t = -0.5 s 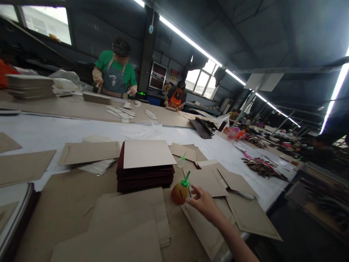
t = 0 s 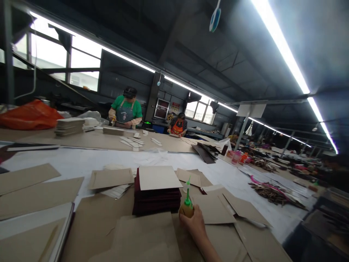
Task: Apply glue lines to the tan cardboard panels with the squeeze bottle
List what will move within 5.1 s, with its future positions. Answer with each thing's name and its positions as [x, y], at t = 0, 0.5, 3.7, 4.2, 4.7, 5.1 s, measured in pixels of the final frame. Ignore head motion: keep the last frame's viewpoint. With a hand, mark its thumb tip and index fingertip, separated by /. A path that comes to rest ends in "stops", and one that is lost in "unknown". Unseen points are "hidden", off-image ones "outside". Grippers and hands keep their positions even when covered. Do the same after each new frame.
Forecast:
amber glue squeeze bottle with green nozzle: [187, 210] outside outside [128, 254] [122, 260] [121, 261]
right hand: [183, 214]/[189, 211] outside outside/[145, 245] outside/[132, 242] outside/[124, 252] outside/[124, 255]

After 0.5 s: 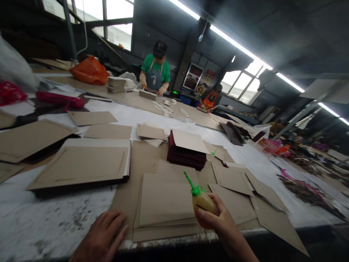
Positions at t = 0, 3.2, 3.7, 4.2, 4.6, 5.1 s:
amber glue squeeze bottle with green nozzle: [204, 207] [179, 187] [171, 180] [168, 181] stops
right hand: [199, 208]/[202, 199] [176, 183]/[182, 179] [166, 181]/[173, 174] [163, 182]/[169, 177] stops

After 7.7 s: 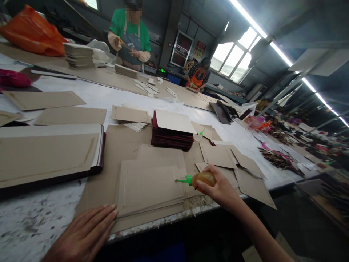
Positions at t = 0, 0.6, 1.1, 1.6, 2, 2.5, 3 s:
amber glue squeeze bottle with green nozzle: [195, 167] [194, 166] [195, 202] [192, 209] [199, 209] [207, 206] [195, 173]

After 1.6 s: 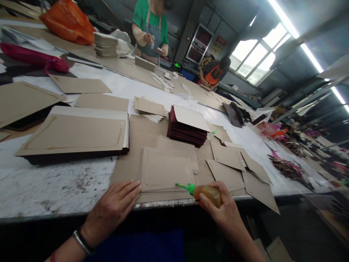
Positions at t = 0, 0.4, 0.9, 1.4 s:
amber glue squeeze bottle with green nozzle: [207, 195] [212, 196] [219, 196] [209, 167]
right hand: [201, 194]/[206, 191] [208, 196]/[212, 192] [224, 189]/[220, 186] [211, 166]/[209, 162]

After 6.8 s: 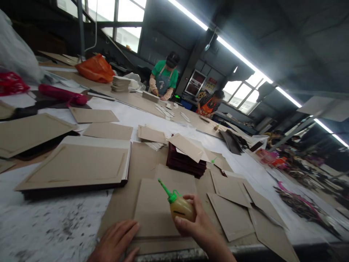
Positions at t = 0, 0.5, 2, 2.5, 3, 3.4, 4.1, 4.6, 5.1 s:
amber glue squeeze bottle with green nozzle: [181, 209] [182, 201] [168, 187] [170, 199] [174, 226] [190, 237] [231, 248] [213, 199] [222, 216]
left hand: [135, 244]/[140, 225] [134, 240]/[140, 225] [131, 238]/[138, 229] [129, 238]/[137, 230] [127, 244]/[136, 232] [127, 245]/[136, 234] [127, 249]/[140, 235] unknown
right hand: [178, 218]/[183, 200] [179, 201]/[186, 192] [165, 188]/[170, 182] [167, 203]/[172, 194] [171, 231]/[176, 219] [187, 242]/[191, 228] [227, 248]/[230, 240] [210, 200]/[214, 195] [217, 218]/[220, 212]

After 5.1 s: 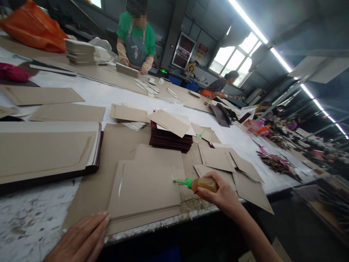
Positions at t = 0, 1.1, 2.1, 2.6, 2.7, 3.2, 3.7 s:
amber glue squeeze bottle with green nozzle: [203, 186] [192, 211] [188, 221] [204, 196] [199, 185] [195, 182] [193, 185]
left hand: [100, 238]/[110, 221] [99, 232]/[110, 221] [96, 237]/[109, 222] [98, 237]/[110, 220] [98, 234]/[107, 214] [103, 228]/[108, 209] [103, 229]/[108, 210]
right hand: [199, 188]/[203, 182] [189, 214]/[195, 203] [183, 224]/[188, 213] [208, 192]/[203, 182] [200, 183]/[201, 175] [197, 184]/[200, 180] [183, 205]/[174, 194]

